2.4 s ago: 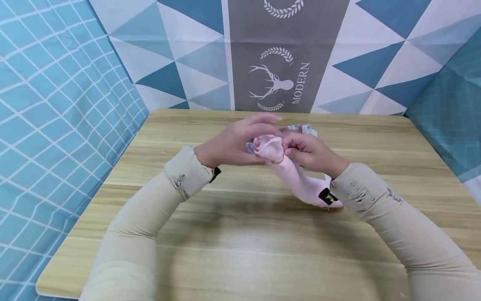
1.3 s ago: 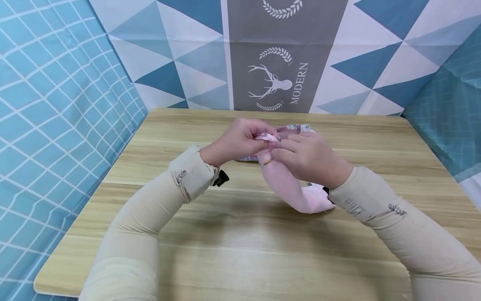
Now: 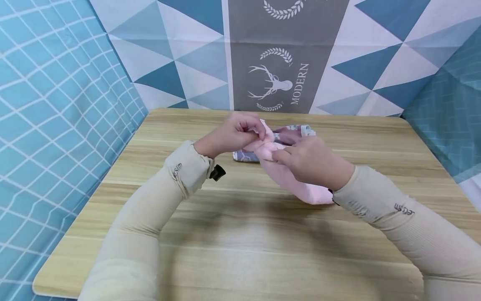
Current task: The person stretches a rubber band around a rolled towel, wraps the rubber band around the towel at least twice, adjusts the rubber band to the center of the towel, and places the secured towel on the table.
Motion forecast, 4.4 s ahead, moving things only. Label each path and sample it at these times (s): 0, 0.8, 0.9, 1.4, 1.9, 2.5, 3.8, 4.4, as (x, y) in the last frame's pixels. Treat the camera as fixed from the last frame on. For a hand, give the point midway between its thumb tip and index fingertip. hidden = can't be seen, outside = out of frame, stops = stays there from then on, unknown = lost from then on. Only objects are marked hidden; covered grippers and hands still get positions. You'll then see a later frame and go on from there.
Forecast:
rolled pink towel: (286, 176) (292, 173) (294, 174) (280, 164) (277, 155) (288, 180) (290, 183) (284, 181)
yellow-brown rubber band: (269, 159) (282, 166) (282, 167) (281, 162) (278, 165) (279, 170) (285, 176) (276, 171)
left hand: (256, 137) (256, 148) (262, 155) (251, 134) (264, 130) (257, 138) (270, 145) (261, 140)
right hand: (280, 155) (293, 155) (292, 149) (290, 171) (278, 168) (282, 154) (284, 152) (276, 167)

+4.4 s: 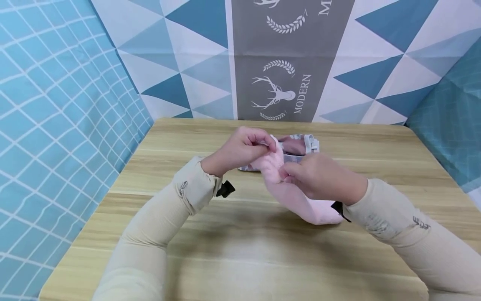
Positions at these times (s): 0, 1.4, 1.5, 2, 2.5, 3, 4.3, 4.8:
rolled pink towel: (289, 191) (290, 165) (291, 166) (294, 175) (297, 180) (297, 182) (297, 198) (288, 180)
yellow-brown rubber band: (281, 181) (286, 158) (288, 159) (287, 157) (285, 155) (283, 157) hidden (281, 159)
left hand: (266, 150) (257, 131) (259, 131) (273, 152) (275, 147) (276, 147) (289, 150) (271, 136)
right hand: (280, 177) (278, 161) (282, 162) (287, 163) (287, 155) (284, 159) (283, 178) (287, 184)

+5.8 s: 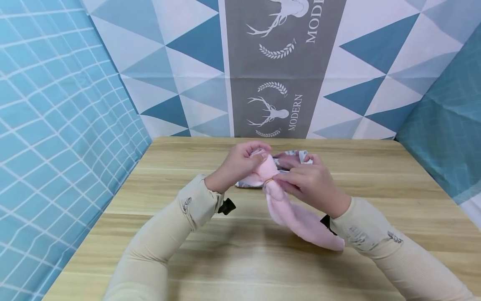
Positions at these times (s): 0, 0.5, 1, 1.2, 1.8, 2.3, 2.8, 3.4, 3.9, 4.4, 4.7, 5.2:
rolled pink towel: (283, 207) (282, 207) (280, 207) (281, 209) (271, 201) (286, 198) (284, 183) (284, 192) (281, 196) (282, 202) (279, 202) (278, 203)
yellow-brown rubber band: (268, 180) (268, 182) (266, 183) (268, 188) (262, 186) (274, 185) (278, 173) (274, 173) (268, 175) (267, 178) (265, 182) (267, 192)
left hand: (265, 155) (267, 154) (266, 146) (268, 150) (252, 142) (255, 143) (255, 141) (257, 156) (249, 157) (252, 160) (248, 155) (238, 147)
right hand: (271, 181) (271, 186) (270, 185) (273, 191) (271, 196) (280, 189) (279, 174) (276, 177) (270, 175) (268, 175) (268, 183) (275, 197)

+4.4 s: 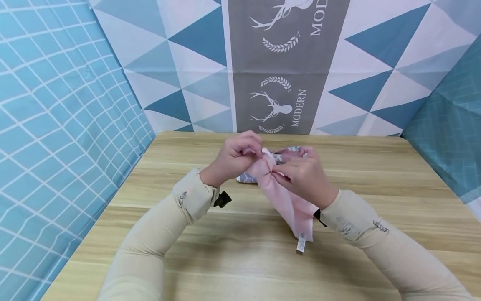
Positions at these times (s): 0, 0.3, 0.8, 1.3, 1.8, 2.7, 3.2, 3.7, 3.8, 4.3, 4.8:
rolled pink towel: (283, 197) (279, 198) (279, 199) (293, 200) (289, 206) (286, 209) (280, 209) (273, 204) (273, 204) (276, 209) (283, 220)
yellow-brown rubber band: (268, 173) (266, 177) (267, 187) (282, 182) (277, 186) (274, 181) (270, 181) (268, 175) (268, 175) (268, 184) (273, 190)
left hand: (253, 155) (249, 151) (239, 143) (255, 156) (257, 162) (262, 153) (264, 150) (261, 142) (262, 142) (264, 145) (261, 155)
right hand: (269, 170) (268, 179) (276, 192) (286, 185) (278, 185) (279, 183) (275, 183) (271, 177) (271, 177) (275, 189) (277, 194)

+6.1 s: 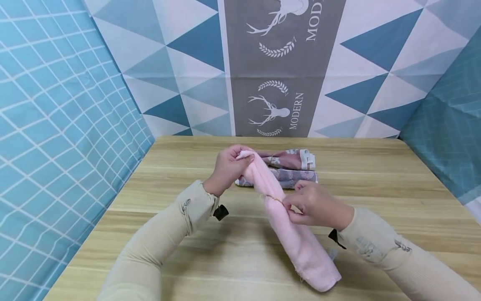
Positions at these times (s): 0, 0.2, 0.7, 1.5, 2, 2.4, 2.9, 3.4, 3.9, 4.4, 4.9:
rolled pink towel: (284, 221) (283, 219) (290, 208) (301, 211) (293, 215) (286, 221) (271, 228) (279, 228) (276, 219) (272, 190) (269, 186)
yellow-brown rubber band: (274, 198) (274, 198) (283, 190) (291, 196) (281, 203) (272, 205) (266, 208) (272, 208) (271, 199) (267, 178) (266, 185)
left hand: (250, 156) (247, 154) (248, 162) (254, 185) (248, 183) (253, 182) (249, 168) (245, 170) (237, 163) (232, 150) (218, 185)
right hand: (287, 209) (290, 211) (290, 195) (293, 199) (284, 199) (273, 202) (271, 213) (277, 210) (285, 208) (277, 208) (306, 193)

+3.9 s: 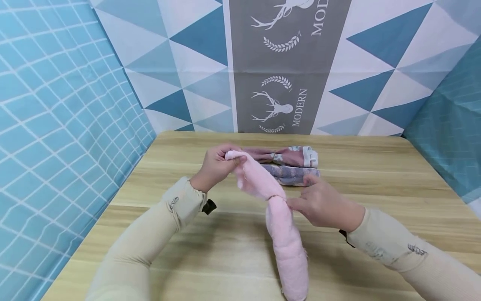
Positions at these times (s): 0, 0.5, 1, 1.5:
rolled pink towel: (280, 217) (276, 187) (272, 183) hidden
yellow-brown rubber band: (275, 196) (270, 175) (269, 182) hidden
left hand: (240, 159) (236, 147) (221, 182) unknown
right hand: (289, 205) (280, 205) (309, 190) unknown

